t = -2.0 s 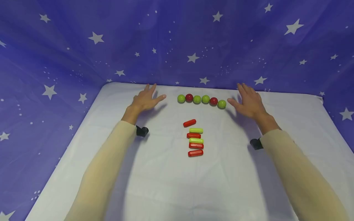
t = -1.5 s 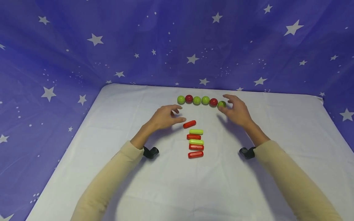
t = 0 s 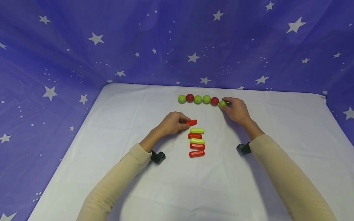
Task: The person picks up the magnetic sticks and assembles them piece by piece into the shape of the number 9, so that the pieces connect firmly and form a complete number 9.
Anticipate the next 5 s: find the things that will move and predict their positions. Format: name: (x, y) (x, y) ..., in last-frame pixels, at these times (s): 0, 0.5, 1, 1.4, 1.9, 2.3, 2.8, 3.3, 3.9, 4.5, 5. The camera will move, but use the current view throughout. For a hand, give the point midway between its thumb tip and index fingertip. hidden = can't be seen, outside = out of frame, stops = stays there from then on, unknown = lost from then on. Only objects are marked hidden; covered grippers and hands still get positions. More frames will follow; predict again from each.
red magnetic stick: (191, 123) (191, 123) (191, 123) (191, 123) (191, 123) (191, 124) (195, 118) (200, 117) stops
green magnetic ball: (223, 105) (223, 105) (220, 109) (212, 117) stops
left hand: (190, 125) (190, 125) (189, 125) (190, 125) (189, 125) (190, 124) (193, 119) (198, 117) stops
right hand: (223, 103) (223, 102) (220, 107) (212, 117) stops

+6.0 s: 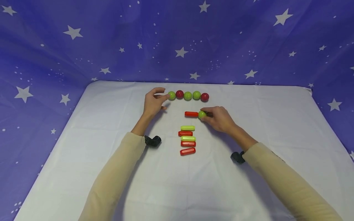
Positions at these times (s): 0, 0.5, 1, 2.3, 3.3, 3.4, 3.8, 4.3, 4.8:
green magnetic ball: (171, 96) (171, 96) (171, 96) (169, 102) (180, 112) stops
left hand: (166, 92) (172, 93) (172, 95) (170, 101) (181, 113) stops

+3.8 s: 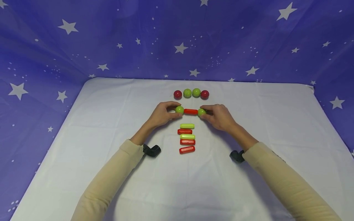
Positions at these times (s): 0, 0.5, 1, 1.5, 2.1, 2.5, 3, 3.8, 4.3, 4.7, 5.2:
yellow-green magnetic stick: (187, 126) (187, 126) (187, 126) (187, 126) (188, 126) (189, 126) (174, 126) (172, 123) (176, 120) (178, 119) (179, 118)
left hand: (180, 111) (180, 111) (180, 109) (179, 107) (185, 122) (186, 125) (171, 127) (175, 123) (177, 119) (178, 117) (179, 116)

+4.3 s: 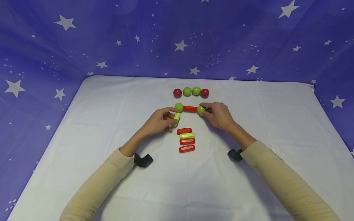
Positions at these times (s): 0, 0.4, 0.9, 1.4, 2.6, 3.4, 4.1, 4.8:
left hand: (177, 118) (178, 116) (179, 115) (178, 115) (176, 113) (175, 90) stops

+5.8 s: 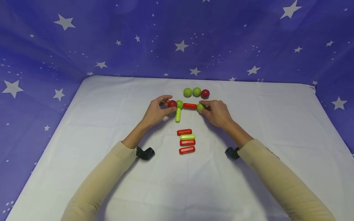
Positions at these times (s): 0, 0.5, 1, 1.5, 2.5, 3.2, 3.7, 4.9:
red magnetic ball: (172, 105) (176, 122) stops
left hand: (173, 103) (177, 122) (177, 126) (177, 120) (183, 123) (181, 123) (177, 123) (175, 123)

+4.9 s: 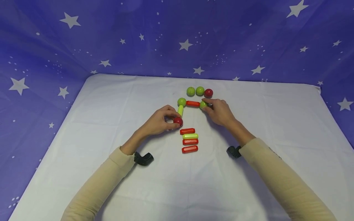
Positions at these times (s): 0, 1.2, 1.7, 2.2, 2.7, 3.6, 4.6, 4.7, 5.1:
red magnetic stick: (188, 131) (188, 131) (188, 131) (188, 131) (193, 129) (190, 124) stops
right hand: (202, 104) (204, 110) (188, 127) (189, 129) (193, 128) (192, 124) (192, 124) (193, 124) (199, 112)

